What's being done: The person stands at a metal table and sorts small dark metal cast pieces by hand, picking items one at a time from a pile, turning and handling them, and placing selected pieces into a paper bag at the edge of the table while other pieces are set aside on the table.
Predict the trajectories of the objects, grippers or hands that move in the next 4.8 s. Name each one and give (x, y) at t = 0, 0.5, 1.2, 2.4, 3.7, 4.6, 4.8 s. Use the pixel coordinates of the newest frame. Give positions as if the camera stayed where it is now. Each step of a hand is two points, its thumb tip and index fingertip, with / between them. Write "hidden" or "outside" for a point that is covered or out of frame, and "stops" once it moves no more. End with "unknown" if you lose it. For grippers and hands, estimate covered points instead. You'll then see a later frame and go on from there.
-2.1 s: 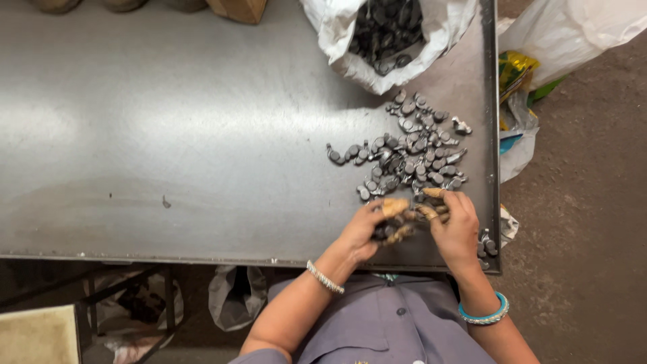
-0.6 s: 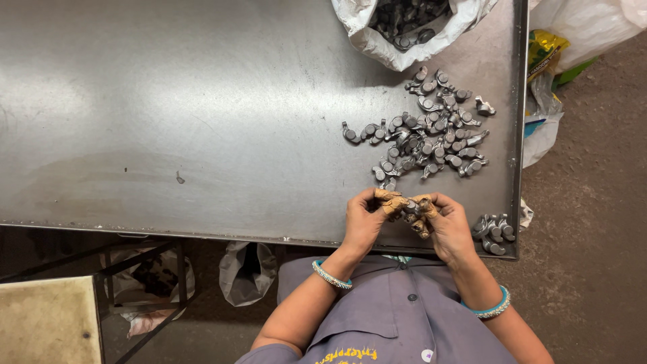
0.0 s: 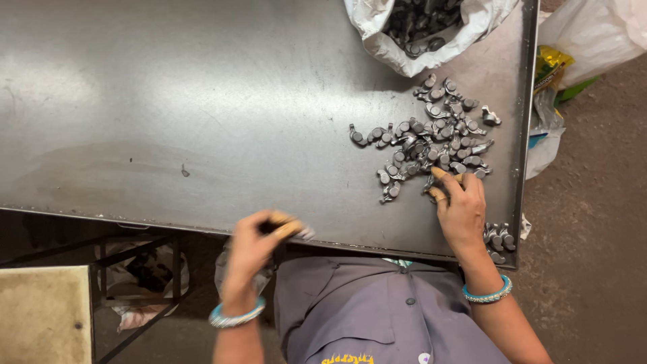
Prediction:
small dark metal casting: (433, 186) (405, 212) (408, 210) (420, 201) (435, 209) (426, 192) (438, 197)
handful of metal castings: hidden hidden hidden (387, 189) (386, 200) (376, 218) (380, 212)
left hand: (291, 228)/(292, 225) (222, 275)/(210, 277) (224, 214)/(226, 210) (386, 207)/(380, 183) (396, 202)/(401, 189) (397, 225)/(404, 219) (402, 213)/(408, 208)
right hand: (430, 192)/(435, 172) (408, 221)/(411, 201) (417, 211)/(408, 202) (423, 207)/(427, 191) (441, 210)/(435, 199) (433, 194)/(429, 177) (450, 197)/(441, 183)

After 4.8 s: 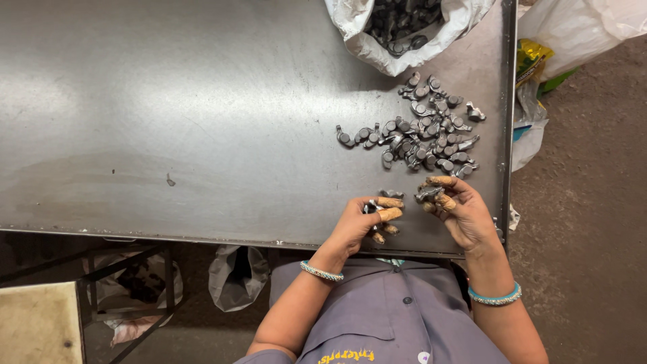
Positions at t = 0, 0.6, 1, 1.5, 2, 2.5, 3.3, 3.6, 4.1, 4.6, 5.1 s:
handful of metal castings: (372, 211) (353, 215) (360, 218) (379, 220) (372, 223) (380, 228) hidden hidden hidden hidden hidden
small dark metal casting: (391, 193) (390, 188) (420, 197) hidden hidden hidden hidden hidden hidden hidden hidden
small dark metal casting: hidden hidden hidden hidden (413, 187) (414, 197) (421, 189) (415, 194) (378, 225) (231, 285) hidden
left hand: (394, 211)/(399, 206) (351, 187)/(362, 194) (361, 190)/(373, 194) (373, 189)/(391, 200) (370, 195)/(384, 202) (377, 202)/(396, 199) (422, 34)/(399, 12) (408, 185)/(408, 169) (371, 221)/(370, 220) (241, 279)/(235, 279) (161, 268)/(170, 275)
right hand: (439, 193)/(431, 179) (391, 197)/(395, 180) (428, 188)/(414, 183) (410, 165)/(421, 142) (416, 191)/(416, 174) (430, 203)/(422, 193) (423, 196)/(430, 178) (418, 199)/(427, 184) (388, 222)/(385, 209) (407, 188)/(401, 172) (413, 191)/(408, 175)

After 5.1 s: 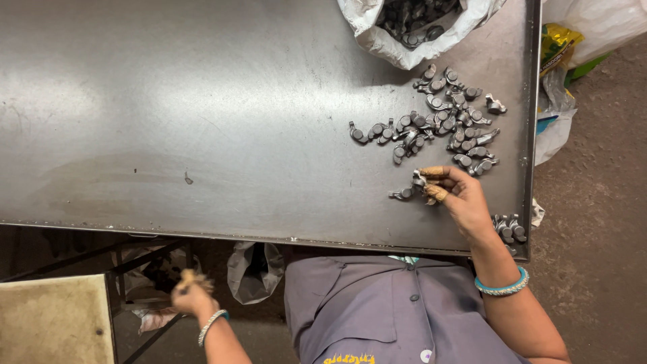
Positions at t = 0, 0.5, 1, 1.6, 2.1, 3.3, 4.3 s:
small dark metal casting: (420, 181) (397, 194) (425, 190) hidden hidden hidden hidden
handful of metal castings: hidden (369, 203) (359, 210) (391, 192) (370, 153) (365, 201) (389, 212)
small dark metal casting: hidden hidden hidden (412, 138) (413, 177) (417, 198) (424, 199)
left hand: (182, 262)/(190, 269) (350, 184)/(363, 183) (361, 181)/(373, 191) (394, 168)/(397, 170) (382, 162)/(375, 140) (388, 197)/(392, 197) (410, 211)/(407, 212)
right hand: (429, 187)/(424, 171) (408, 202)/(402, 185) (430, 187)/(426, 174) (420, 169)/(414, 148) (418, 182)/(417, 164) (418, 194)/(421, 185) (428, 195)/(423, 186)

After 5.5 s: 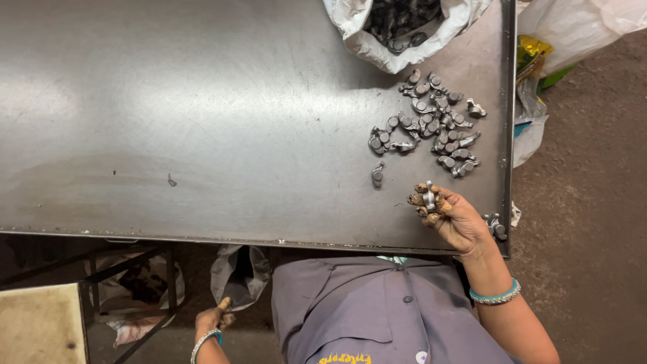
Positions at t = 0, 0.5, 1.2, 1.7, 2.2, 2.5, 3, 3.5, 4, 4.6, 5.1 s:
handful of metal castings: hidden (245, 271) (347, 222) (382, 232) (386, 239) (381, 241) (380, 239) (378, 237) (377, 237) (378, 233) (390, 185)
small dark metal casting: (378, 175) (378, 175) (388, 176) (422, 203) hidden hidden hidden hidden hidden hidden hidden
small dark metal casting: (403, 147) (403, 147) (403, 147) (403, 147) (405, 159) (422, 183) hidden hidden hidden hidden hidden
small dark metal casting: hidden hidden hidden hidden hidden hidden hidden (415, 193) (424, 196) (442, 198) (451, 203)
left hand: (237, 282)/(236, 299) (267, 273)/(271, 277) (344, 188)/(355, 205) (387, 208)/(404, 203) (385, 211)/(401, 225) (382, 211)/(409, 213) (377, 203)/(405, 216) (375, 202)/(404, 214) (375, 199)/(403, 215) (373, 199)/(403, 211) (379, 139)/(413, 144)
right hand: (439, 198)/(421, 187) (427, 195)/(413, 187) (387, 178)/(392, 167) (430, 191)/(415, 187) (407, 167)/(412, 149) (430, 183)/(425, 172) (447, 181)/(465, 151) (405, 206)/(430, 176) (420, 201)/(431, 188) (452, 197)/(432, 187) (449, 213)/(459, 202)

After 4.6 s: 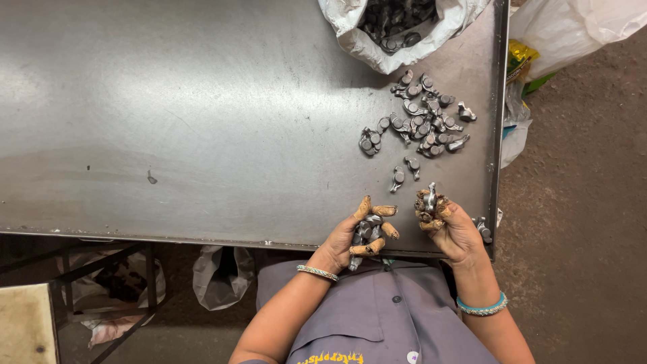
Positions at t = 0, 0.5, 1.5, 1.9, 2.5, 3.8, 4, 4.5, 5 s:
handful of metal castings: (366, 234) (379, 187) hidden hidden hidden hidden hidden hidden hidden
small dark metal casting: (430, 200) (438, 205) (402, 202) (401, 208) (401, 213) (314, 242) (227, 285) hidden hidden
small dark metal casting: (412, 167) (412, 167) (412, 167) (412, 167) (412, 167) (387, 190) (385, 188) (383, 207) (388, 209)
left hand: (362, 199)/(392, 212) (369, 140)/(403, 146) (398, 218)/(389, 198) (384, 211)/(380, 201) (380, 205)/(382, 206) (314, 225)/(319, 227) (241, 275)/(235, 276) (219, 287)/(210, 292) (151, 269)/(147, 281)
right hand: (439, 199)/(421, 189) (436, 215)/(446, 205) (418, 198)/(425, 186) (414, 204)/(414, 191) (417, 203)/(412, 197) (396, 181)/(404, 159) (398, 182)/(403, 164) (411, 205)/(412, 188) (414, 208)/(410, 190)

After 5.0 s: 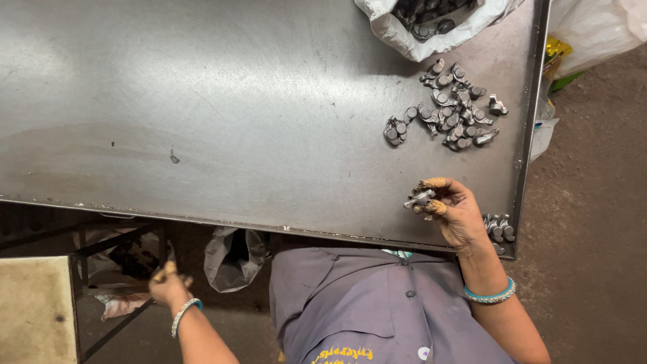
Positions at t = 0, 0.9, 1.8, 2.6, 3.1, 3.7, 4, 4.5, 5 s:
handful of metal castings: hidden hidden (369, 189) (354, 198) (388, 212) (356, 207) (359, 210) (384, 211) (400, 183)
small dark metal casting: hidden hidden (402, 171) (434, 187) (410, 206) hidden hidden hidden hidden
small dark metal casting: hidden hidden hidden hidden (423, 182) (413, 198) (429, 197) (406, 206) hidden
left hand: (166, 248)/(161, 260) (420, 207)/(409, 169) (368, 185)/(375, 167) (358, 183)/(365, 179) (383, 186)/(399, 196) (357, 180)/(368, 193) (362, 182)/(371, 195) (384, 181)/(402, 195) (407, 156)/(415, 155)
right hand: (433, 202)/(429, 184) (451, 161)/(476, 130) (399, 189)/(415, 164) (442, 189)/(434, 176) (424, 203)/(420, 187) (409, 208)/(420, 190) (441, 195)/(432, 184) (422, 195)/(416, 183) (431, 174)/(437, 152)

